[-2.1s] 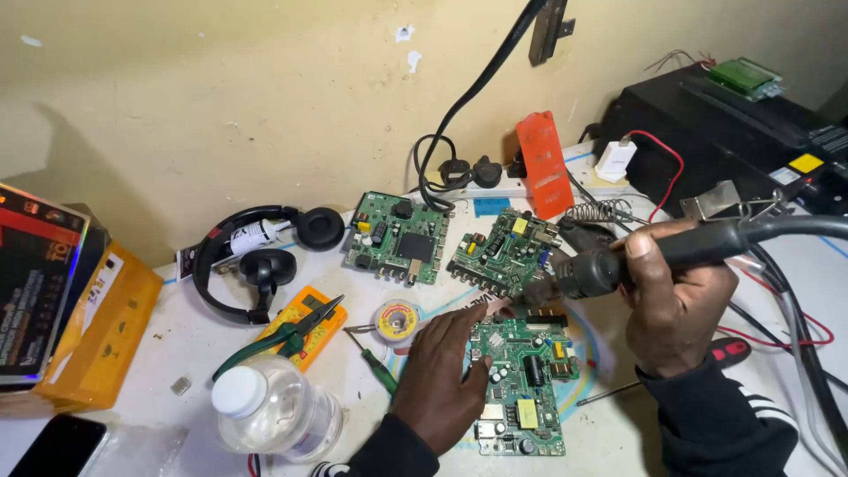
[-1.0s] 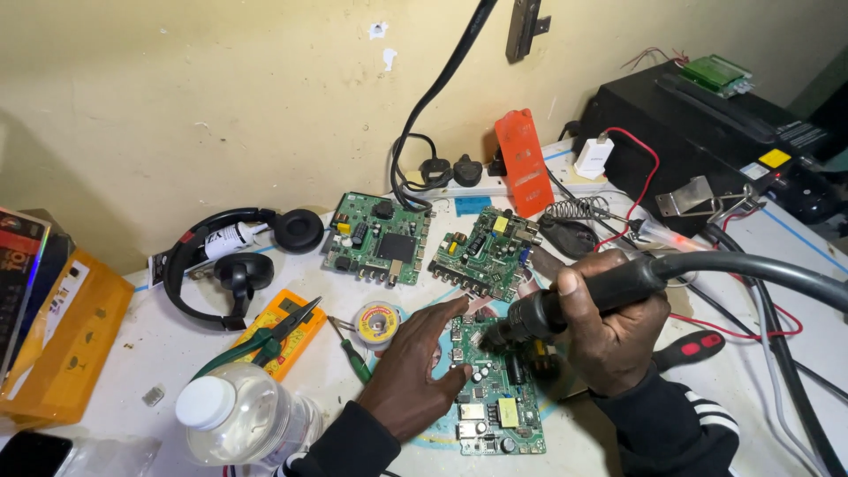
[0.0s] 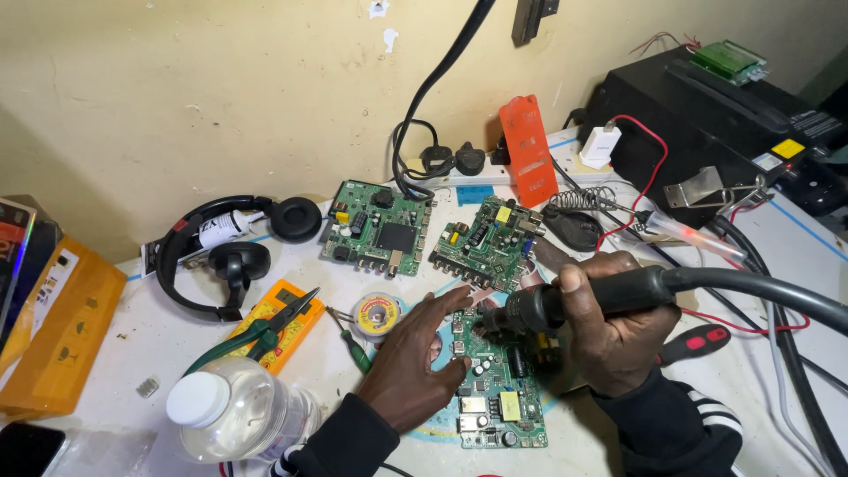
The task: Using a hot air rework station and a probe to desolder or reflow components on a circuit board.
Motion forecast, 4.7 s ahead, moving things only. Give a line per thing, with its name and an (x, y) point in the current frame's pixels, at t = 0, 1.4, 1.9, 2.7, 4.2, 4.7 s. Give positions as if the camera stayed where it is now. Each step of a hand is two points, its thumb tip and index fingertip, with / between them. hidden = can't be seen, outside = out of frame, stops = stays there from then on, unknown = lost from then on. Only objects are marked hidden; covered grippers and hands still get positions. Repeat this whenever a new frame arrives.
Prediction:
black hot air gun handpiece: (574, 301) (583, 283) (576, 282) (575, 293) (576, 288) (638, 262)
left hand: (465, 359)/(468, 288) (472, 382)/(479, 378) (480, 400)/(475, 388) (481, 398)/(477, 383) (462, 371)/(461, 358) (456, 287)/(458, 264)
right hand: (571, 269)/(574, 289) (589, 249)/(590, 275) (580, 249)/(577, 268) (583, 257)/(586, 284) (582, 253)/(585, 277) (662, 223)/(641, 251)

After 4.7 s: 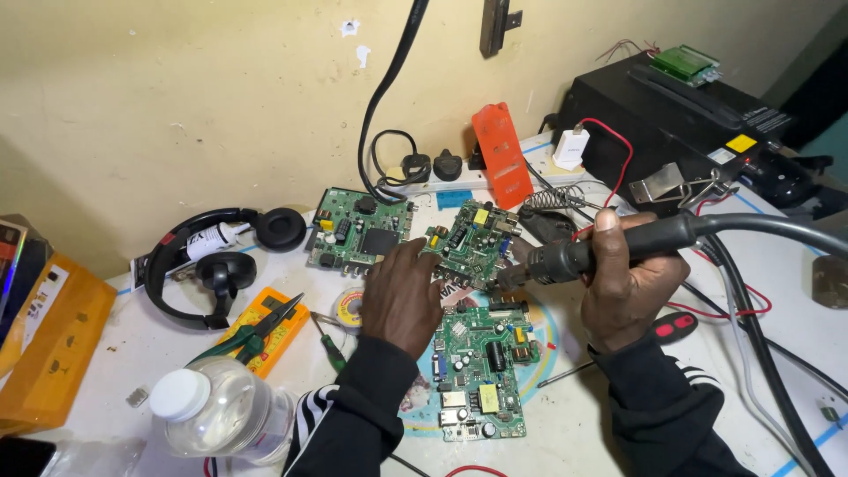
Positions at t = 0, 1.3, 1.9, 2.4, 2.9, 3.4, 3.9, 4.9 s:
black hot air gun handpiece: (594, 253) (598, 249) (550, 279) (537, 282) (547, 283) (533, 287) (532, 292) (541, 287)
left hand: (434, 287)/(435, 265) (443, 295)/(474, 241) (445, 412)/(483, 414) (534, 474)/(524, 476) (504, 449)/(528, 448) (493, 448)/(525, 454) stops
right hand: (612, 215)/(597, 242) (617, 213)/(603, 238) (554, 246)/(551, 271) (539, 250)/(546, 274) (548, 251)/(548, 274) (534, 257)/(537, 276) (531, 263)/(538, 287) (538, 258)/(544, 279)

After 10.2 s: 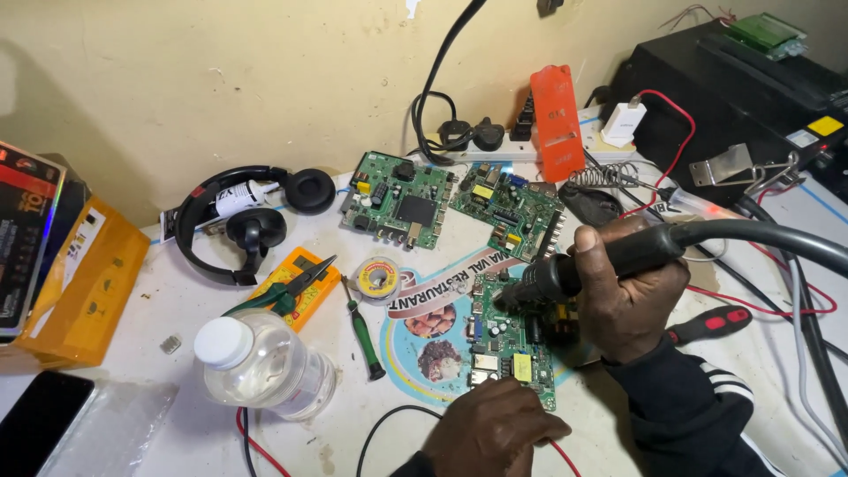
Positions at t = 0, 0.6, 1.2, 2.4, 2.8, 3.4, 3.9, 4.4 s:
black hot air gun handpiece: (586, 265) (595, 261) (603, 259) (602, 254) (599, 259) (605, 254) (594, 257) (598, 259)
left hand: (542, 438)/(564, 426) (561, 435)/(560, 433) (564, 435)/(561, 435) (563, 447)/(561, 433) (548, 430)/(560, 436) (555, 432)/(561, 435) (548, 430)/(561, 434) (543, 427)/(562, 435)
right hand: (589, 232)/(594, 257) (599, 224)/(597, 254) (610, 221)/(600, 246) (613, 218)/(604, 244) (606, 223)/(601, 251) (612, 216)/(609, 245) (601, 223)/(595, 248) (604, 224)/(599, 253)

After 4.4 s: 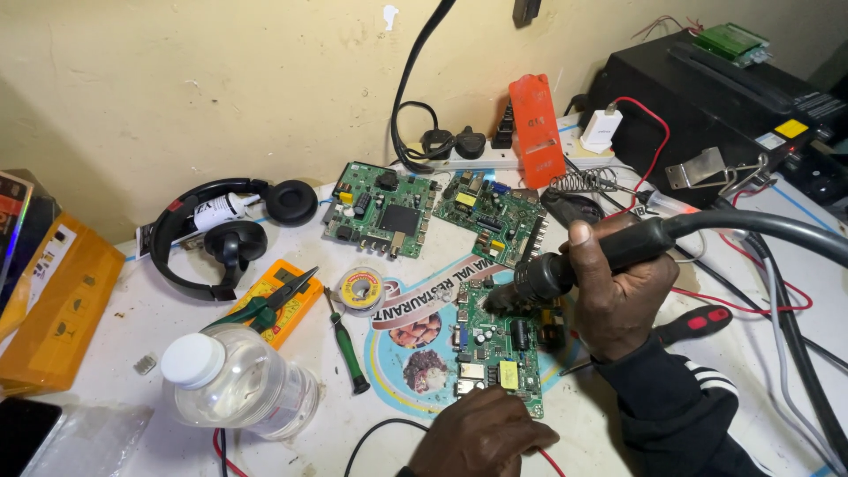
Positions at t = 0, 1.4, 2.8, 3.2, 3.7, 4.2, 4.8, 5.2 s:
black hot air gun handpiece: (578, 262) (578, 266) (576, 261) (570, 262) (565, 267) (566, 270) (580, 268) (616, 251)
left hand: (531, 435)/(550, 443) (537, 439)/(553, 437) (526, 433)/(550, 436) (531, 439)/(551, 436) (525, 437)/(549, 438) (525, 433)/(551, 436) (540, 419)/(521, 437) (539, 439)/(548, 430)
right hand: (582, 228)/(579, 256) (583, 228)/(578, 258) (578, 225)/(578, 253) (573, 228)/(578, 257) (569, 233)/(573, 257) (570, 233)/(571, 259) (588, 229)/(582, 256) (647, 208)/(625, 232)

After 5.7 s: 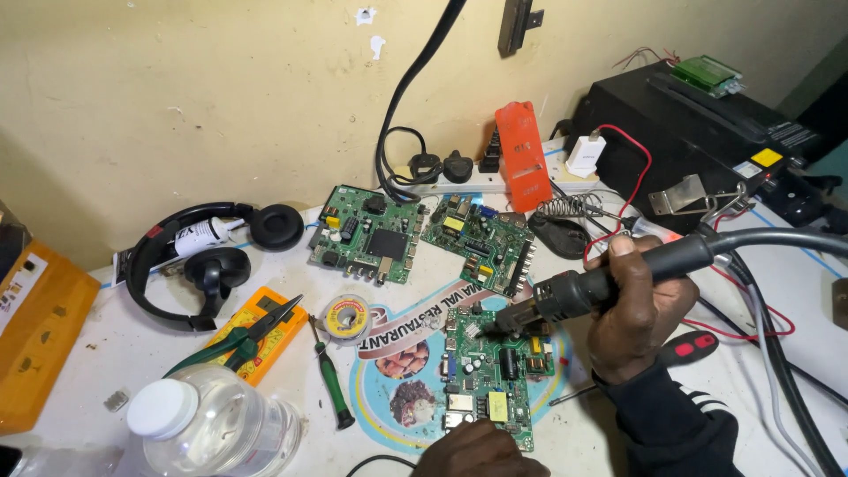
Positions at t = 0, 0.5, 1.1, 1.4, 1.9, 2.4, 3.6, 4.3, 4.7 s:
black hot air gun handpiece: (603, 282) (561, 310) (563, 309) (557, 308) (558, 308) (560, 308) (821, 182) (703, 196) (703, 196)
left hand: outside/(546, 474) outside outside/(547, 476) (514, 474)/outside (519, 471)/outside (518, 471)/outside (487, 427)/(466, 443) (369, 415)/(363, 383) (356, 431)/(375, 426)
right hand: (623, 246)/(604, 264) (559, 276)/(562, 299) (563, 275)/(563, 299) (558, 274)/(564, 303) (558, 275)/(564, 300) (562, 274)/(563, 299) outside/(835, 202) (760, 247)/(697, 268) (750, 346)/(736, 351)

